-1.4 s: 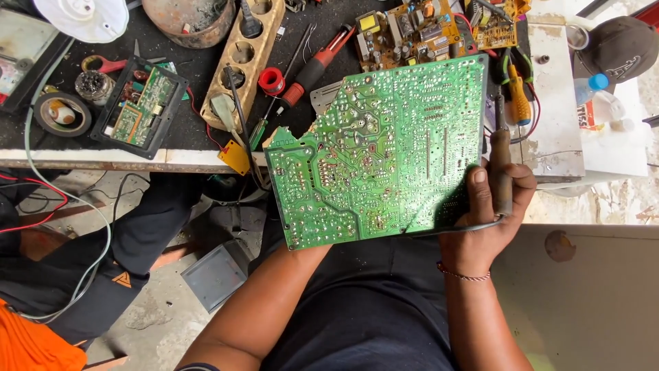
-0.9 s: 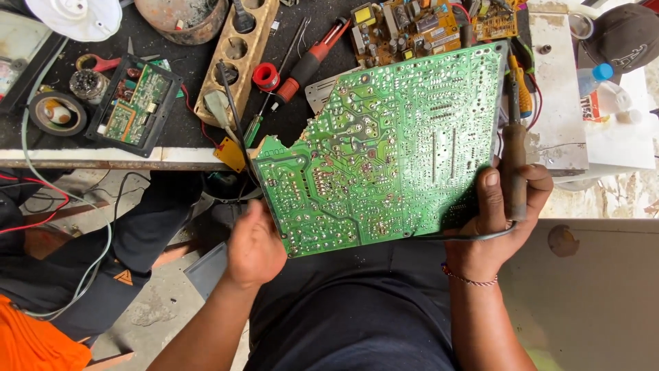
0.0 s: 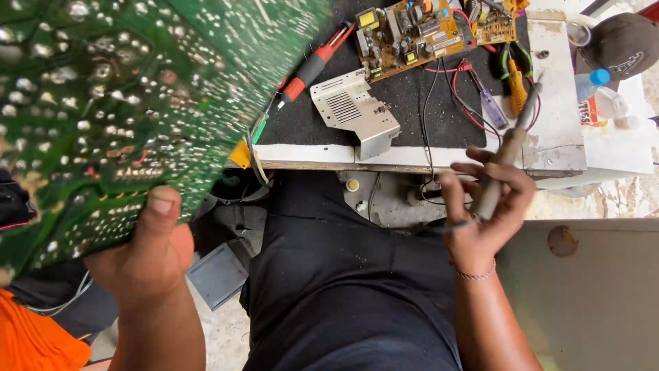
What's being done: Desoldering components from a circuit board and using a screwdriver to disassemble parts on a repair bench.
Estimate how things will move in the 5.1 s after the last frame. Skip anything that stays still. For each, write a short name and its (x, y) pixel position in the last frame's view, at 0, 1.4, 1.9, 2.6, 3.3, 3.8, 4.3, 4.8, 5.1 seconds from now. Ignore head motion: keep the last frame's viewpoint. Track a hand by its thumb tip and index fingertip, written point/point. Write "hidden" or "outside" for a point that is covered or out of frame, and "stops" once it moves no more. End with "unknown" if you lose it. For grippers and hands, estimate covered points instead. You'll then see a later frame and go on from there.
large green and brown circuit board: (134, 103) (383, 80) (384, 94) (381, 75) stops
wooden-handled soldering iron: (510, 149) (617, 185) (588, 170) (564, 169) (498, 166) (505, 136) (254, 31) outside (166, 4)
slotted aluminium heat sink: (355, 111) (536, 129) (492, 126) (457, 130) (391, 142) (294, 111) (222, 148) (165, 168) (161, 171)
small black transistor: hidden (558, 155) (524, 149) (495, 154) (433, 157) (344, 120) (256, 169) (211, 185) (207, 187)
left hand: (170, 192)/(101, 157) (327, 141)/(373, 110) (349, 166)/(375, 121) (381, 174)/(361, 113) (396, 173)/(409, 160) (311, 149)/(309, 125) (214, 167)/(216, 140) (165, 186)/(165, 173) (161, 188)/(158, 171)
right hand: (450, 175)/(495, 172) (497, 182)/(567, 203) (465, 186)/(535, 202) (441, 195)/(514, 209) (402, 223)/(467, 215) (435, 180)/(465, 175) (287, 100)/(281, 67) (205, 40)/(182, 2) (214, 46)/(184, 6)

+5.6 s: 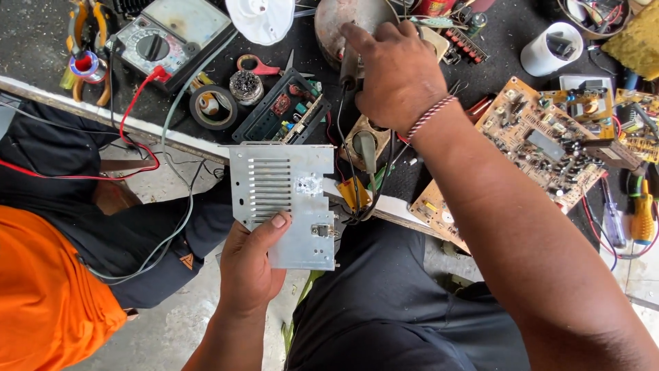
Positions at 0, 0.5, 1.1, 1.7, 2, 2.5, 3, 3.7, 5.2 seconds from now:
wooden-handled soldering iron: (350, 52) (349, 70) stops
slotted aluminium heat sink: (283, 203) (343, 243) (406, 283) (468, 248) (489, 249) (505, 262) (520, 265) (558, 308) (499, 207)
yellow-handled screwdriver: (643, 211) (643, 211) (598, 194) outside (596, 361) (576, 348) (571, 349) (556, 353) (611, 288)
small black transistor: (321, 231) (388, 273) (444, 308) (503, 273) (524, 275) (530, 281) hidden hidden hidden
left hand: (280, 222)/(279, 199) (348, 271)/(343, 226) (422, 310)/(417, 281) (479, 280)/(478, 246) (503, 283)/(503, 261) (510, 293)/(503, 282) (506, 295)/(502, 281) (516, 304)/(552, 288) (501, 243)/(491, 232)
right hand: (365, 94)/(347, 24) outside (585, 206)/(595, 194) outside outside/(602, 358) (569, 369)/(576, 346) outside/(573, 343) outside/(535, 336) (595, 291)/(598, 272)

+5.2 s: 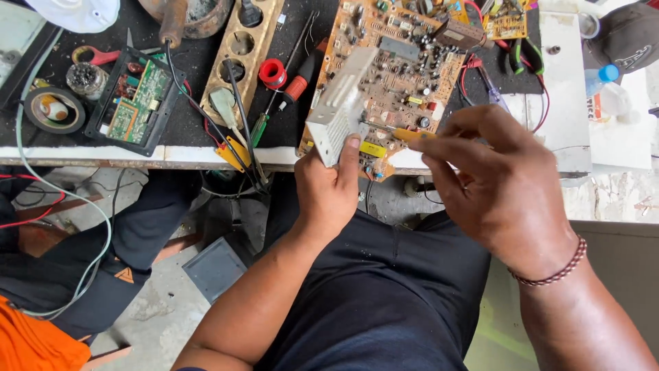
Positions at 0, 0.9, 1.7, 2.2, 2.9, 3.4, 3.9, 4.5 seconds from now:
slotted aluminium heat sink: (343, 108) (323, 104) (330, 106) (332, 105) (329, 104) (332, 103) (325, 103) (321, 98)
yellow-handled screwdriver: (414, 136) (422, 116) (421, 113) (420, 117) (412, 111) (414, 110) (397, 107) (415, 100)
small black transistor: hidden (361, 109) (371, 115) (373, 117) (370, 114) (370, 114) (367, 111) (363, 106)
left hand: (353, 141)/(351, 136) (342, 134)/(347, 126) (344, 134)/(341, 110) (344, 135)/(337, 105) (341, 133)/(340, 106) (341, 132)/(339, 105) (338, 130)/(344, 112) (334, 128)/(337, 106)
right hand: (428, 151)/(422, 132) (415, 127)/(417, 103) (426, 123)/(413, 106) (419, 133)/(412, 112) (427, 104)/(429, 115) (422, 101)/(430, 100) (413, 112)/(411, 88) (422, 99)/(418, 89)

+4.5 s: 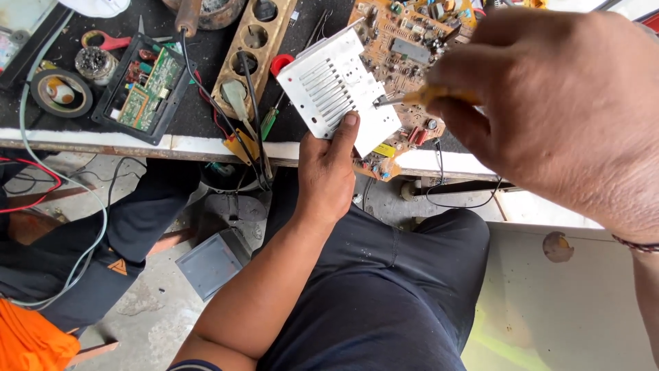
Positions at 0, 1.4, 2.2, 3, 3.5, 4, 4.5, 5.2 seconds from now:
yellow-handled screwdriver: (438, 95) (438, 99) (440, 96) (447, 92) (446, 92) (451, 96) (450, 94) (460, 86)
left hand: (351, 121)/(353, 101) (355, 119)/(355, 98) (357, 120)/(352, 92) (356, 116)/(350, 87) stops
right hand: (445, 95)/(441, 84) (442, 98)/(440, 87) (450, 97)/(442, 87) (446, 100)/(446, 75) (446, 88)/(451, 86) (445, 96)/(447, 86) (459, 86)/(463, 82) (447, 97)/(460, 60)

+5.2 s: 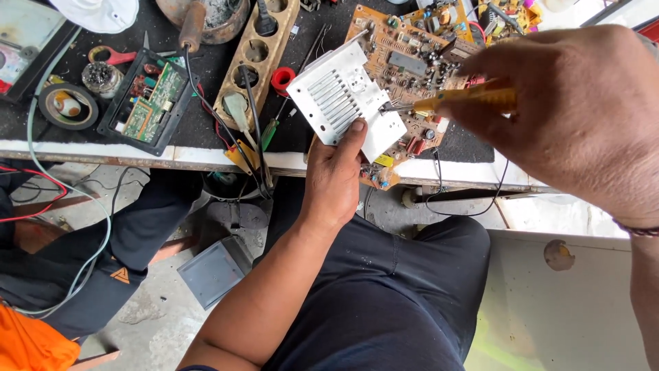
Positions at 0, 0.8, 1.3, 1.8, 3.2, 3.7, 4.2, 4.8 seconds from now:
slotted aluminium heat sink: (345, 101) (346, 101) (362, 108) (371, 107) (392, 112) (487, 129) (465, 94) (389, 78)
yellow-handled screwdriver: (453, 101) (496, 64) (424, 131) (421, 147) (543, 120) (527, 181) (520, 132) (470, 89)
small black transistor: (385, 108) (388, 109) hidden hidden hidden (493, 191) (481, 138) (439, 102)
left hand: (358, 127)/(350, 99) (358, 128)/(356, 100) (373, 137)/(378, 111) (378, 135)/(382, 107) (397, 136)/(405, 111) (481, 148)/(473, 162) (376, 140)/(382, 104) (357, 155)/(350, 124)
right hand: (440, 111)/(453, 76) (485, 95)/(503, 53) (409, 137)/(412, 113) (427, 144)/(410, 123) (498, 133)/(492, 130) (503, 190)/(491, 180) (493, 138)/(482, 139) (442, 103)/(436, 107)

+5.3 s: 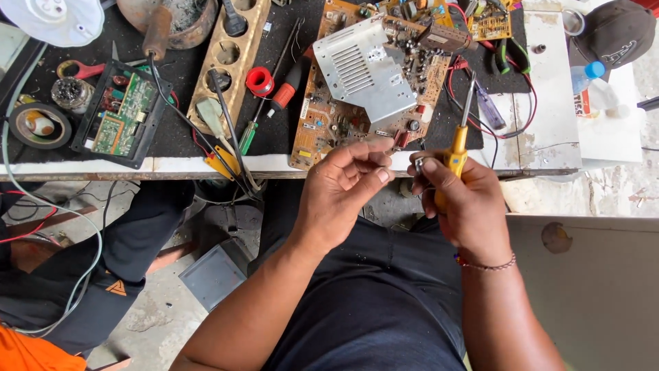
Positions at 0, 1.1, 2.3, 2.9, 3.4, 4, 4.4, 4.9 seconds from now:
yellow-handled screwdriver: (455, 160) (446, 197) (450, 191) (463, 184) (446, 188) stops
small black transistor: (419, 164) (411, 193) (416, 191) (417, 192) (406, 189) (401, 188) stops
left hand: (390, 174)/(387, 143) (404, 193)/(405, 183) (411, 194)/(413, 183) (409, 194)/(409, 181) (398, 185)/(402, 174) (393, 183)/(398, 171) stops
right hand: (424, 163)/(416, 162) (413, 201)/(423, 185) (421, 199)/(436, 180) (427, 202)/(435, 186) (413, 205)/(421, 187) (408, 207)/(418, 189) stops

